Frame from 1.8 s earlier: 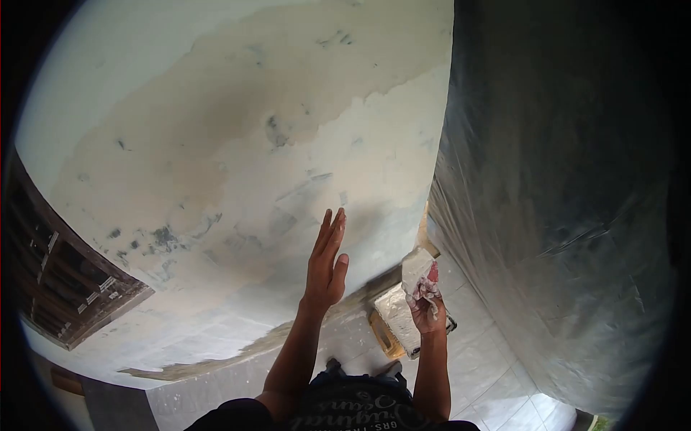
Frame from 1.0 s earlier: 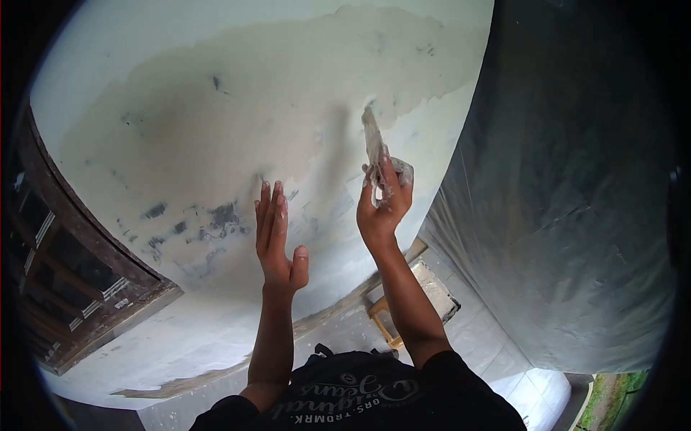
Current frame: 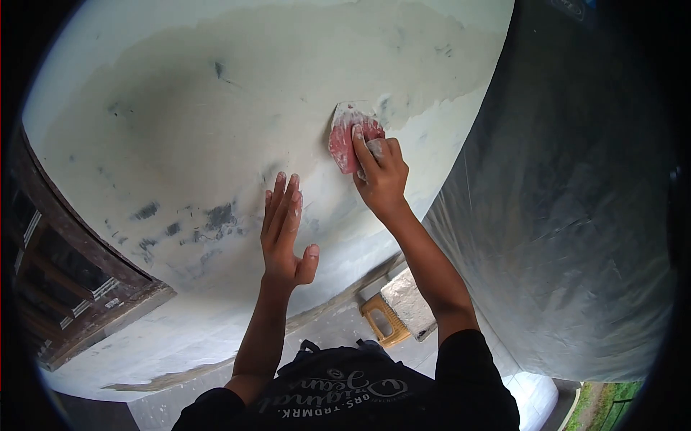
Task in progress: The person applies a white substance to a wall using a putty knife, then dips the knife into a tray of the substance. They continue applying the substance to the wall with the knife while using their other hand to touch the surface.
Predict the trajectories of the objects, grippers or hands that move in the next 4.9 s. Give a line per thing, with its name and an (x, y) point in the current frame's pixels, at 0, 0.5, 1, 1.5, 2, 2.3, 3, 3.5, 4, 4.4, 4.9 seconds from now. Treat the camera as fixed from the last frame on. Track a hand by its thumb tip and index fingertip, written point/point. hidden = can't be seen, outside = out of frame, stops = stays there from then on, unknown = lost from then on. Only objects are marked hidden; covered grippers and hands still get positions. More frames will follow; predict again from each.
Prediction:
red plastic putty knife: (355, 135) (365, 164) (346, 185) (338, 190) (346, 172) (362, 154) (336, 144) (343, 138) (355, 140) (356, 187) (350, 198)
left hand: (311, 240)/(299, 188) (321, 230)/(295, 185) (328, 232)/(302, 188) (316, 241)/(287, 197) (313, 246)/(286, 202) (321, 241)/(297, 195) (311, 246)/(283, 198) unknown
right hand: (361, 167)/(357, 135) (367, 187)/(363, 160) (358, 203)/(346, 176) (348, 208)/(338, 180) (352, 195)/(348, 163) (356, 181)/(360, 146) (342, 174)/(340, 139) (345, 172)/(348, 136) (352, 176)/(357, 136) (353, 204)/(359, 171) (350, 211)/(353, 180)

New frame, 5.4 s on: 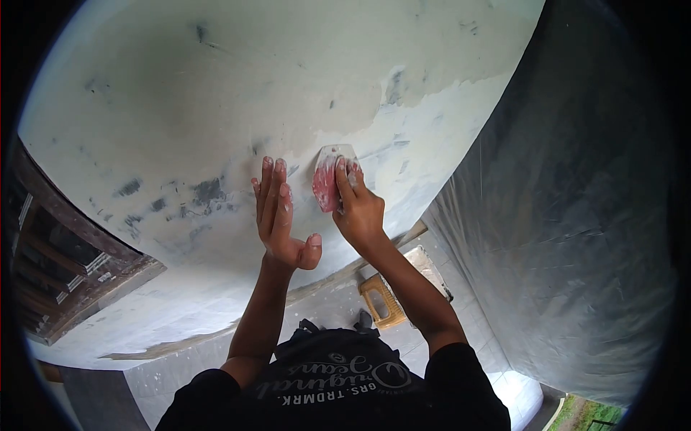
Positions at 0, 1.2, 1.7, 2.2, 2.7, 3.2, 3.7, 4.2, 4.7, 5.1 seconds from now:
red plastic putty knife: (336, 177) (327, 193) (330, 182) (337, 178) (336, 160) (329, 152) (322, 132) (342, 112) (355, 108) (357, 148)
right hand: (341, 201)/(340, 158) (328, 207)/(332, 175) (332, 197)/(336, 160) (339, 198)/(341, 160) (339, 185)/(339, 148) (331, 178)/(332, 140) (325, 158)/(320, 120) (337, 146)/(348, 104) (349, 141)/(358, 101) (348, 171)/(357, 134)

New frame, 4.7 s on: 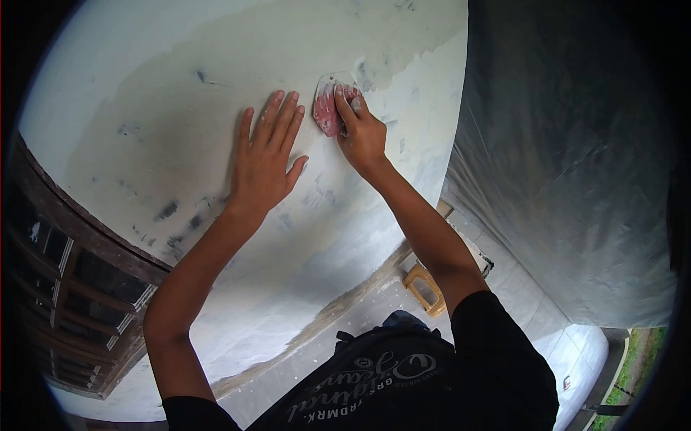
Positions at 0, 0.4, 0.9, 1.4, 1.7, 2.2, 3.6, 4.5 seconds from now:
red plastic putty knife: (337, 103) (349, 136) (350, 155) (349, 164) (325, 112) (330, 106) (343, 147) (337, 145)
right hand: (342, 133)/(336, 97) (349, 159)/(345, 123) (351, 173)/(345, 141) (352, 179)/(346, 146) (336, 138)/(325, 103) (337, 137)/(331, 101) (342, 169)/(338, 134) (347, 161)/(333, 136)

